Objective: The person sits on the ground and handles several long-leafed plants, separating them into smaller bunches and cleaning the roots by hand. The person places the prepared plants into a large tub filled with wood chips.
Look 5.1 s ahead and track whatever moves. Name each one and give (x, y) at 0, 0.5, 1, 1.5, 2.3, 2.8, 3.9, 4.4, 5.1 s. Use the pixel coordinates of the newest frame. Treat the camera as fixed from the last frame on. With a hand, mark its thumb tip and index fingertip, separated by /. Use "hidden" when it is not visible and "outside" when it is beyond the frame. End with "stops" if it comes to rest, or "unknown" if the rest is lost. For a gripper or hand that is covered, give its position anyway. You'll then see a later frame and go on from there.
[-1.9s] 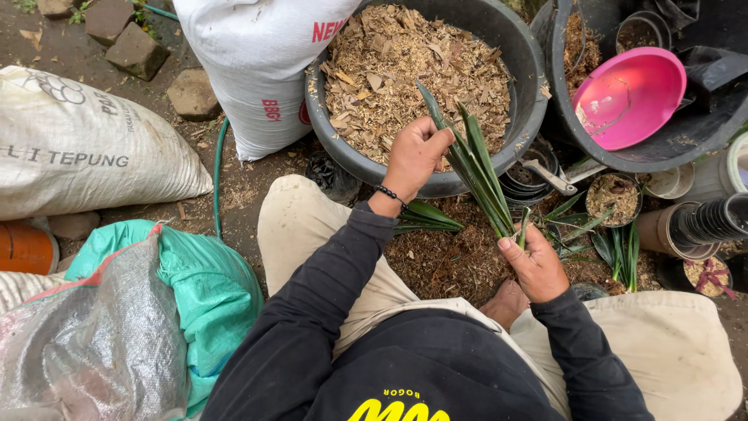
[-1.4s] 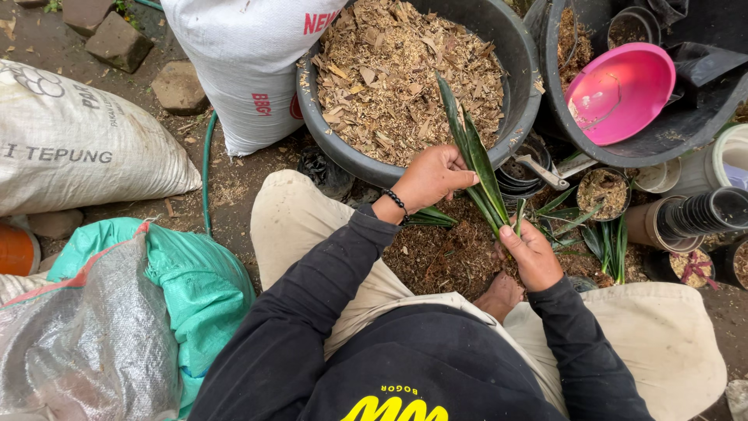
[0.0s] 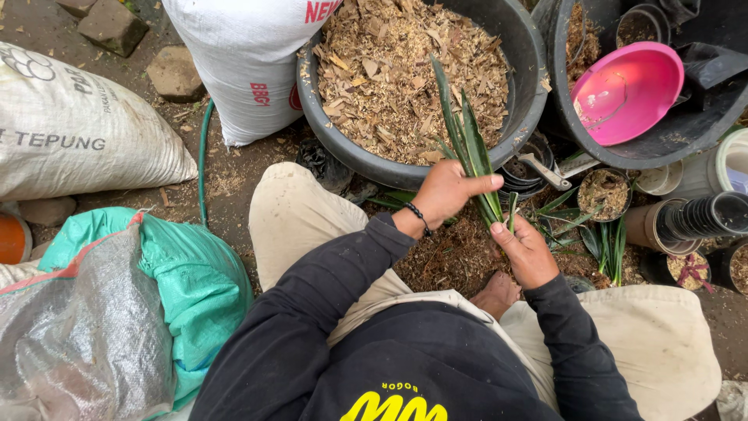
narrow-leafed plant with yellow stem: (475, 161) (477, 176) (466, 177) (519, 169) (511, 177) (505, 173) (492, 170) (486, 172) (515, 164)
left hand: (497, 181)/(493, 185) (460, 123)/(459, 118) (447, 111)/(450, 129) (436, 121)/(435, 146) (498, 215)/(500, 203) (500, 201)/(509, 194) (478, 167)/(478, 177) (441, 115)/(439, 128) (466, 162)/(470, 158)
right hand: (496, 227)/(493, 235) (500, 232)/(495, 242) (500, 234)/(498, 246) (539, 216)/(516, 224) (535, 226)/(506, 233) (542, 220)/(506, 233) (509, 230)/(496, 225) (504, 234)/(492, 237) (523, 228)/(515, 222)

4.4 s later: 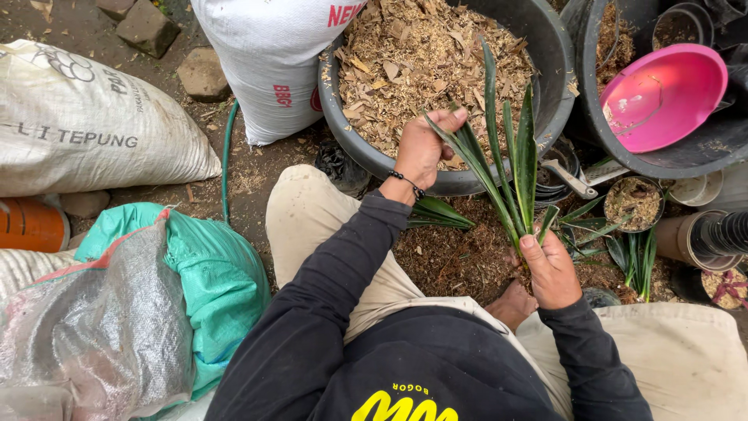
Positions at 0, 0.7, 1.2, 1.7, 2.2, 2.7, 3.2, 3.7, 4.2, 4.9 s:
narrow-leafed plant with yellow stem: (508, 173) (539, 165) (519, 163) (532, 169) (510, 170) (553, 163) (534, 163) (547, 157) (532, 155) (510, 156)
left hand: (463, 115)/(460, 128) (487, 162)/(492, 159) (494, 169)/(499, 150) (501, 178)/(499, 169) (464, 134)/(474, 143) (454, 130)/(457, 146) (524, 222)/(524, 222) (506, 180)/(506, 188) (527, 214)/(517, 195) (520, 205)/(515, 198)
right hand: (525, 237)/(513, 239) (546, 231)/(537, 224) (536, 232)/(531, 226) (542, 229)/(531, 228) (529, 234)/(522, 235) (551, 228)/(537, 228) (528, 237)/(540, 218) (525, 233)/(533, 216) (519, 231)/(540, 211) (527, 235)/(551, 210)

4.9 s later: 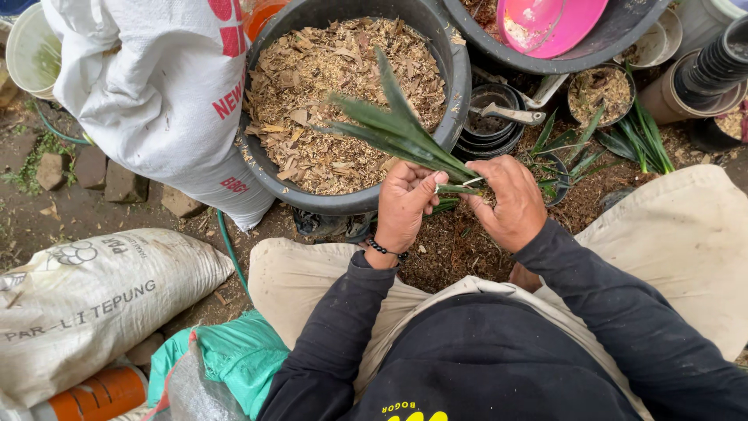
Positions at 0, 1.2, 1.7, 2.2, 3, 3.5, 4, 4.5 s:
narrow-leafed plant with yellow stem: (409, 138) (416, 122) (413, 119) (412, 125) (478, 117) (504, 125) (529, 152) (377, 99)
thin pale plant tie: (471, 181) (471, 172) (467, 172) (460, 176) (470, 175) (491, 153) (598, 90) (667, 94)
left hand: (441, 178)/(438, 171) (448, 183)/(450, 177) (447, 180)/(446, 163) (465, 191)/(443, 145) (455, 195)/(452, 143) (461, 198)/(466, 161) (447, 211)/(461, 185) (350, 181)/(355, 147)
right hand: (469, 197)/(472, 165) (465, 187)/(471, 161) (484, 170)/(484, 168) (480, 171)/(480, 173) (499, 157)/(492, 176) (503, 149)/(509, 149) (629, 89)/(633, 97) (706, 65)/(703, 69)

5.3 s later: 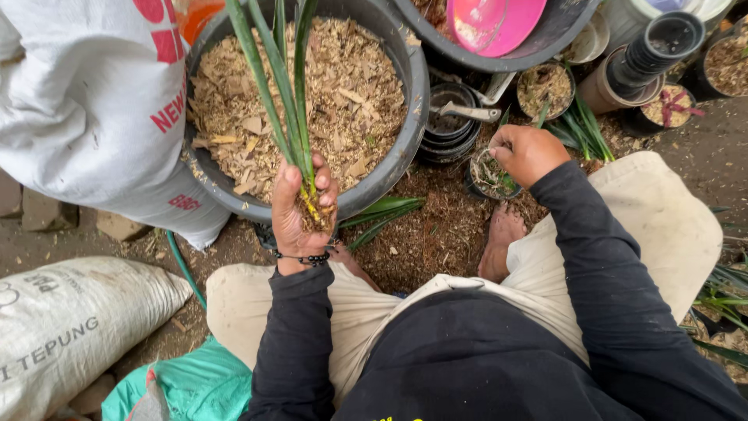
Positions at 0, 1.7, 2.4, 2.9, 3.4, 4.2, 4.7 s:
narrow-leafed plant with yellow stem: (292, 117) (459, 148) hidden hidden hidden (400, 131) (323, 133)
small blue-handled tool: hidden hidden hidden hidden outside (443, 276) (443, 276)
left hand: (289, 173)/(304, 155) (427, 187)/(452, 190) (301, 208)/(311, 190) outside outside (407, 163)/(403, 147) (335, 120)/(340, 128)
right hand: (493, 154)/(497, 150) (442, 181)/(421, 162) unknown

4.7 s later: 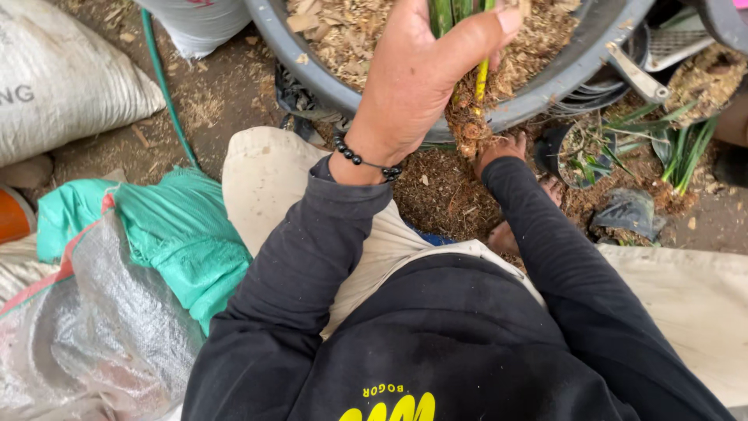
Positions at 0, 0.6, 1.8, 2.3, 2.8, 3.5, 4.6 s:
narrow-leafed plant with yellow stem: (465, 35) (427, 63) (641, 74) (619, 74) (673, 98) outside (657, 24)
broad-leafed plant with root ball: hidden (517, 183) outside (649, 81) (679, 119) outside outside
left hand: (504, 23)/(493, 39) (433, 21)/(447, 35) (645, 143)/(662, 109) (633, 147)/(650, 121) (634, 202)/(644, 134) (607, 167)/(606, 122) (634, 123)/(634, 115)
right hand: (478, 157)/(487, 145) (564, 211)/(566, 201) (619, 182)/(647, 142) (568, 177)/(632, 143) (597, 178)/(654, 139) (745, 131)/outside outside

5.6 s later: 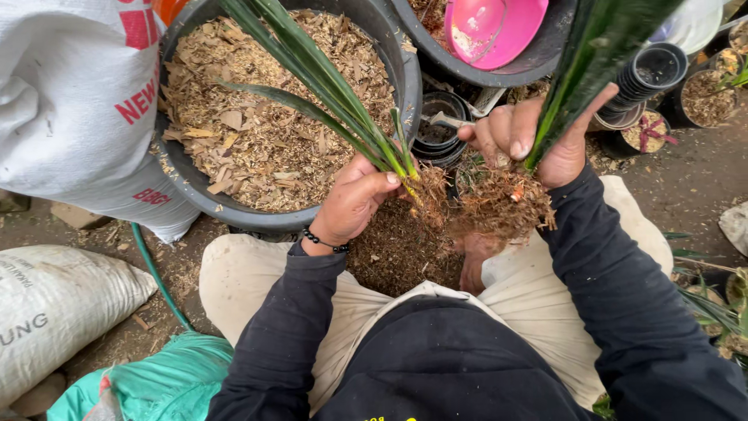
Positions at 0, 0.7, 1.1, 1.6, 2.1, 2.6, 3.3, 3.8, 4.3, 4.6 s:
narrow-leafed plant with yellow stem: (339, 105) (339, 123) (342, 116) (315, 118) (303, 114) (292, 114) (297, 112) (302, 118) (315, 113) (313, 106)
broad-leafed plant with root ball: (573, 94) (473, 104) (427, 105) (367, 84) (341, 71) (326, 69) (344, 70) (349, 68) stops
left hand: (393, 177)/(407, 156) (403, 186)/(430, 143) (402, 176)/(424, 161) (383, 164)/(396, 147) (367, 151)/(379, 129) (360, 145)/(368, 123) (370, 140)/(380, 122) (375, 152)/(387, 127) (379, 140)/(388, 121) (365, 142)/(377, 126)
right hand: (622, 91)/(528, 158) (504, 93)/(450, 134) (453, 111)/(427, 155) (459, 98)/(461, 104) (482, 59)/(473, 52) (480, 52)/(465, 48) (461, 134)/(448, 120) (451, 160)/(440, 131) (433, 175)/(434, 125) (439, 185)/(448, 119)

